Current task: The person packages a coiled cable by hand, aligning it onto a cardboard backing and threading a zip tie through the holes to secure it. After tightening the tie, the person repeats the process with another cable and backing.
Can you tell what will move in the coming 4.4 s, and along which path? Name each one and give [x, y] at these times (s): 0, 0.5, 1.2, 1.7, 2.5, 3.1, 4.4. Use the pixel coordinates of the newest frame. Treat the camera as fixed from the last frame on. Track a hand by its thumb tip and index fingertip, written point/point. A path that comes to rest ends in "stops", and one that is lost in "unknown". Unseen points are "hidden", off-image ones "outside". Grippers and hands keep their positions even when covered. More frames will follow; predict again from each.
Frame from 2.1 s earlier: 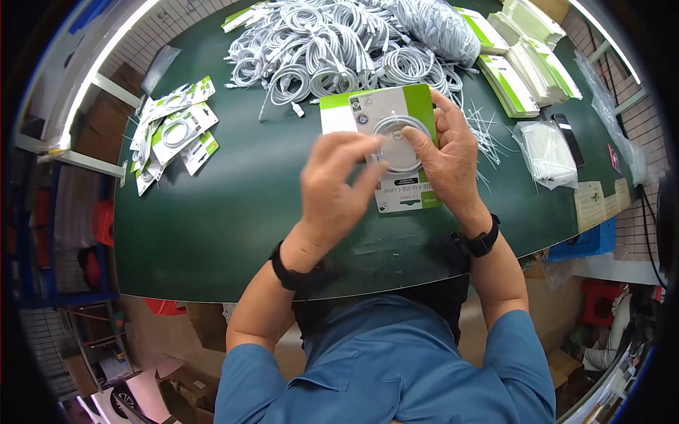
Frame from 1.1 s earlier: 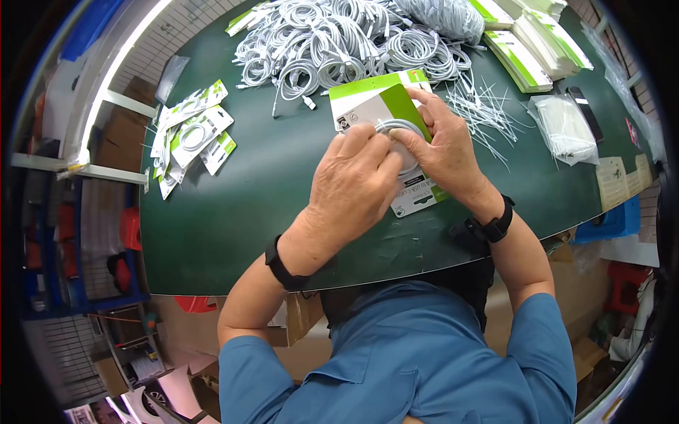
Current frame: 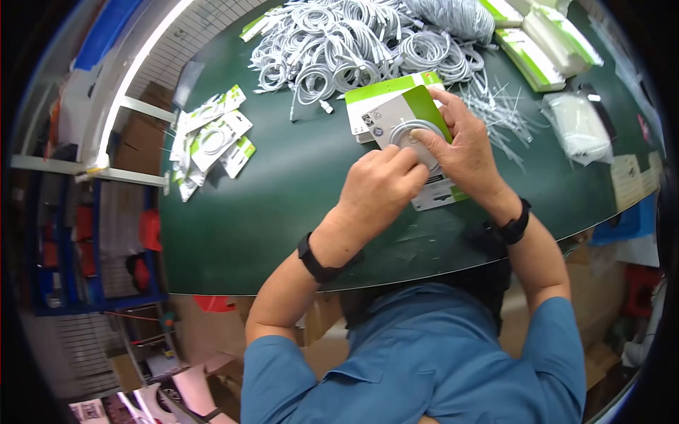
green and white card with attached cable: [415, 144] [423, 141] [370, 136] [191, 120] [197, 118] stops
coiled white USB cable: [315, 84] [315, 84] [315, 84] [315, 84] [286, 89] [401, 118] [390, 131]
left hand: [414, 182]/[421, 173] [408, 152]/[406, 133] [343, 144]/[338, 129] [205, 124]/[213, 125] [286, 83]/[290, 84] [406, 152]/[417, 129] [349, 121]/[377, 105]
right hand: [413, 131]/[425, 89] [422, 120]/[436, 82] [429, 121]/[431, 83] [415, 138]/[408, 114] [410, 146]/[403, 138] [419, 124]/[404, 142] [416, 125]/[396, 139]

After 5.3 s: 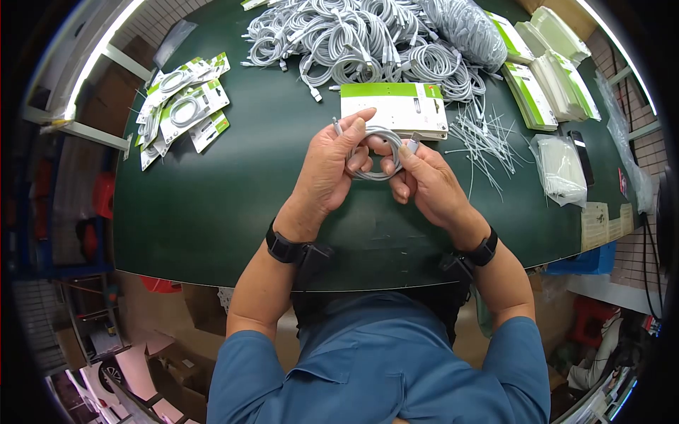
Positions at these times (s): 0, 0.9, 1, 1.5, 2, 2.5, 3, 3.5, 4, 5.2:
coiled white USB cable: [373, 154] [390, 166] [396, 155] [416, 134] [414, 145] [421, 156] [443, 194] [446, 139] [480, 107] [461, 119]
green and white cardboard backing: [394, 107] [394, 107] [394, 107] [394, 107] [394, 107] [394, 107] [394, 107] [394, 107] [402, 106] [391, 189]
left hand: [363, 129]/[374, 114] [381, 157]/[385, 127] [390, 153]/[380, 105] [430, 185]/[445, 132] [419, 186]/[430, 174] [414, 188]/[429, 179] [415, 229]/[440, 225] [409, 179]/[425, 177] [394, 130]/[397, 86] [365, 196]/[377, 189]
right hand: [403, 143]/[379, 154] [392, 173]/[392, 187] [396, 165]/[393, 182] [427, 142]/[412, 150] [434, 144]/[420, 124] [438, 199]/[434, 136] [450, 229]/[444, 198] [444, 179]/[449, 162] [467, 135]/[472, 124] [456, 155]/[463, 140]

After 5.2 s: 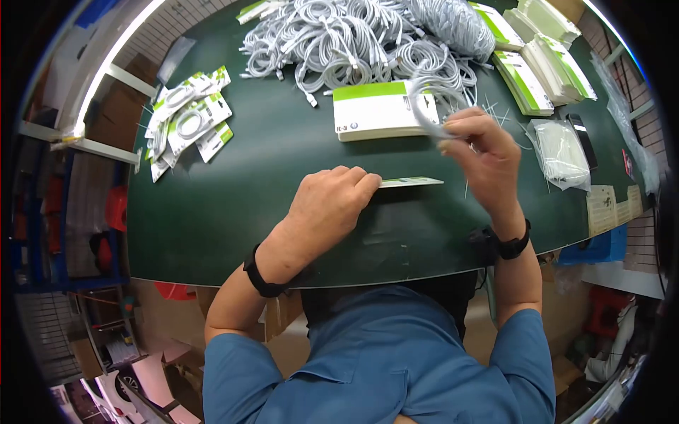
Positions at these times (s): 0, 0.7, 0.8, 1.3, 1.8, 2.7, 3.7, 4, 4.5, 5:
coiled white USB cable: [436, 107] [385, 131] [379, 139] [370, 163] [384, 141] [373, 146] [369, 149] [361, 144] [339, 132] [342, 135]
green and white cardboard backing: [386, 183] [365, 182] [362, 187] [359, 180] [375, 151] [370, 153] [369, 156] [363, 151] [349, 138] [351, 138]
left hand: [359, 191]/[370, 184] [361, 209]/[372, 212] [334, 184]/[376, 202] [354, 203]/[370, 186] [373, 179]/[390, 177] [365, 149]/[370, 138] [364, 152]/[364, 141] [357, 146]/[356, 137] [335, 134]/[329, 125] [339, 136]/[329, 126]
right hand: [440, 143]/[445, 128] [385, 161]/[389, 149] [382, 170]/[384, 158] [385, 198]/[386, 182] [397, 176]/[396, 165] [377, 185]/[375, 167] [375, 185]/[373, 170] [399, 162]/[398, 145] [460, 133]/[468, 130] [464, 127]/[470, 127]

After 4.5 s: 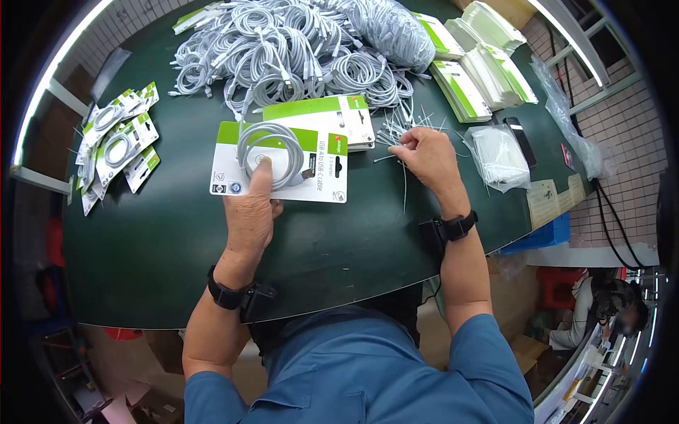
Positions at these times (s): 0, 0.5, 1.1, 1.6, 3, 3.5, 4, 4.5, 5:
coiled white USB cable: [269, 156] [273, 159] [274, 162] [310, 218] [414, 334] [413, 332] [414, 333] [420, 322] [285, 146]
green and white cardboard backing: [280, 162] [283, 162] [287, 164] [305, 195] [361, 287] [361, 286] [360, 288] [355, 279] [282, 141]
white zip tie: hidden hidden [408, 130] [409, 132] [388, 224] [381, 230] [359, 254] [344, 229] [284, 207]
left hand: [266, 159]/[259, 148] [270, 161]/[259, 150] [274, 162]/[263, 149] [299, 215]/[297, 199] [336, 287]/[352, 266] [336, 288]/[353, 266] [336, 285]/[352, 266] [336, 272]/[352, 254] [276, 149]/[269, 139]
right hand: [396, 147]/[404, 143] [400, 140]/[406, 140] [411, 137]/[411, 130] [407, 130]/[400, 114] [362, 239]/[362, 222] [357, 236]/[354, 226] [353, 256]/[347, 251] [344, 234]/[336, 230] [336, 183]/[334, 177]

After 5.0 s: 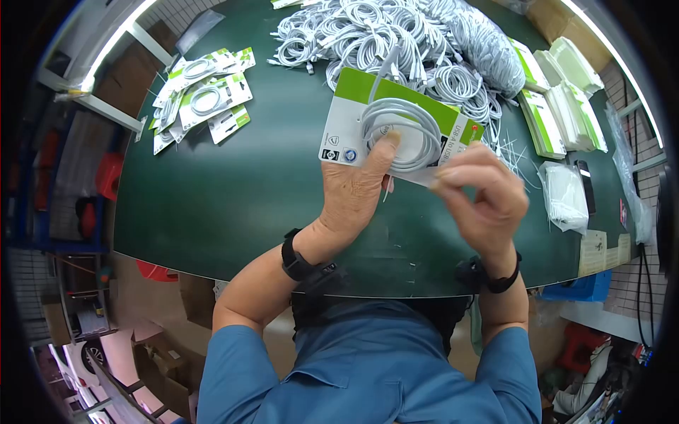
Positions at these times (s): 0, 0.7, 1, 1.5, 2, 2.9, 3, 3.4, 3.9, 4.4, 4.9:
coiled white USB cable: [401, 135] [409, 136] [408, 137] [410, 137] [420, 140] [412, 132] [410, 131] [416, 136] [423, 142] [421, 139] [419, 138]
green and white cardboard backing: [399, 129] [411, 130] [409, 131] [407, 138] [416, 136] [412, 130] [412, 129] [416, 132] [423, 139] [418, 136] [415, 131]
white zip tie: [387, 189] [413, 191] [408, 193] [413, 174] [418, 182] [415, 198] [415, 201] [424, 193] [426, 171] [417, 177] [419, 180]
left hand: [394, 134]/[386, 124] [403, 139]/[393, 121] [403, 139]/[394, 123] [402, 142]/[393, 124] [409, 145]/[412, 136] [402, 135]/[397, 117] [404, 135]/[401, 120] [406, 138]/[402, 123] [417, 146]/[416, 138] [412, 144]/[411, 136] [410, 143]/[409, 134]
right hand: [441, 179]/[446, 172] [410, 192]/[409, 180] [410, 185]/[409, 177] [410, 173]/[416, 170] [411, 174]/[416, 171] [412, 188]/[413, 184] [411, 191]/[411, 186] [410, 184]/[421, 181] [430, 159]/[435, 147] [429, 178]/[424, 166] [429, 175]/[429, 168]

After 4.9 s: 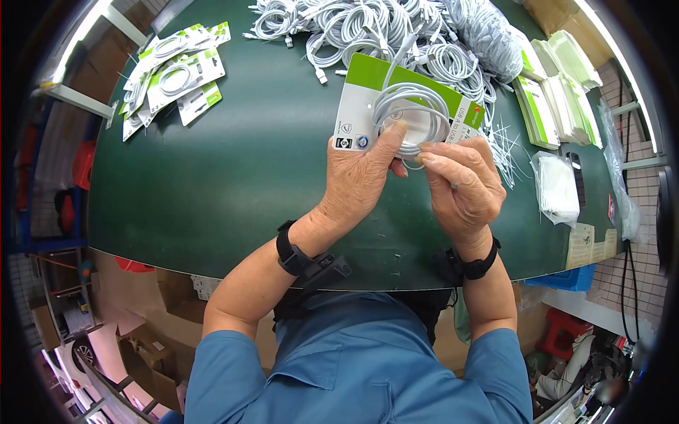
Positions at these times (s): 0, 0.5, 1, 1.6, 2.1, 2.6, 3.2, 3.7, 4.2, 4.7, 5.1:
coiled white USB cable: [412, 119] [412, 120] [415, 123] [419, 125] [410, 123] [434, 153] [437, 158] [423, 191] [404, 182] [402, 142] [397, 169]
green and white cardboard backing: [407, 110] [408, 111] [410, 114] [418, 121] [412, 116] [444, 146] [442, 149] [436, 175] [411, 155] [412, 140] [406, 165]
white zip tie: [411, 166] [410, 168] [410, 169] [411, 165] [402, 158] [409, 179] [423, 164] [437, 149] [442, 152] hidden hidden
left hand: [402, 123]/[400, 114] [402, 124]/[401, 115] [406, 126]/[404, 119] [408, 132]/[412, 131] [399, 127]/[401, 121] [427, 154]/[425, 132] [428, 162]/[427, 138] [420, 188]/[421, 176] [408, 157]/[410, 147] [377, 140]/[343, 98] [385, 162]/[406, 114]
right hand: [422, 161]/[424, 154] [420, 160]/[423, 155] [418, 158]/[421, 153] [416, 159]/[420, 150] [456, 146]/[467, 140] [454, 185]/[442, 167] [445, 184]/[445, 150] [438, 138]/[441, 146] [450, 139]/[453, 143] [439, 150]/[440, 127] [426, 166]/[428, 137]

